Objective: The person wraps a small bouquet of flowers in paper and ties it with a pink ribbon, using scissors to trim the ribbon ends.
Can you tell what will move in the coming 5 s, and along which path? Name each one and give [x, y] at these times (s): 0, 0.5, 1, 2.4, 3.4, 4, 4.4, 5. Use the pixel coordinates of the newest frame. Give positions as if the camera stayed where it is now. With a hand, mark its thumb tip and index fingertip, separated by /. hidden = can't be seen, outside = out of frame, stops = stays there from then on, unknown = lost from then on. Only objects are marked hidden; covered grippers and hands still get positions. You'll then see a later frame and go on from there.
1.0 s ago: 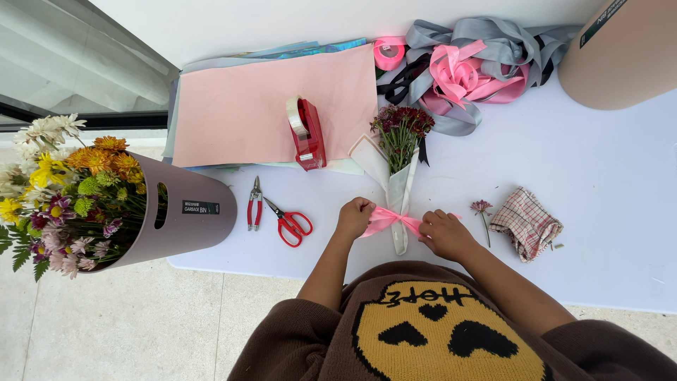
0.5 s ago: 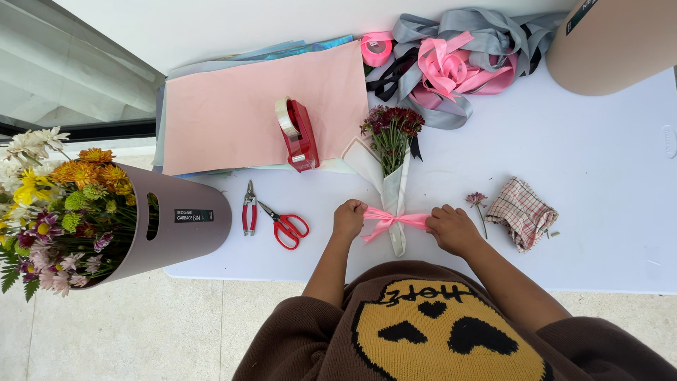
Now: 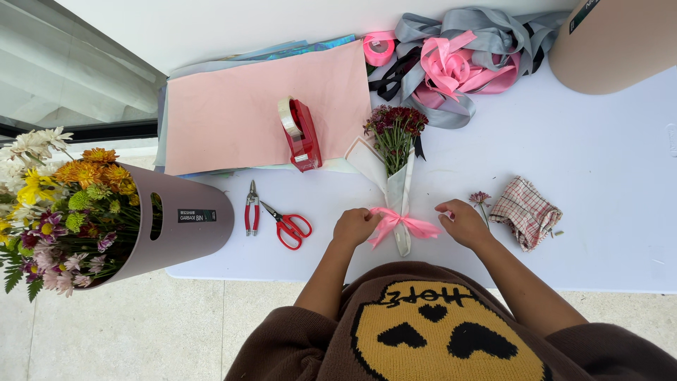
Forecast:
left hand: [378, 217]/[371, 227] [389, 233]/[390, 230] [374, 215]/[381, 185] [374, 214]/[380, 228] [379, 208]/[373, 217] [391, 225]/[393, 220] [397, 227]/[400, 224] [389, 220]/[387, 213]
right hand: [442, 216]/[438, 209] [422, 198]/[417, 188] [450, 216]/[445, 204] [414, 227]/[416, 228] [426, 191]/[428, 185] [417, 231]/[417, 230] [416, 208]/[416, 215] [400, 231]/[410, 230]

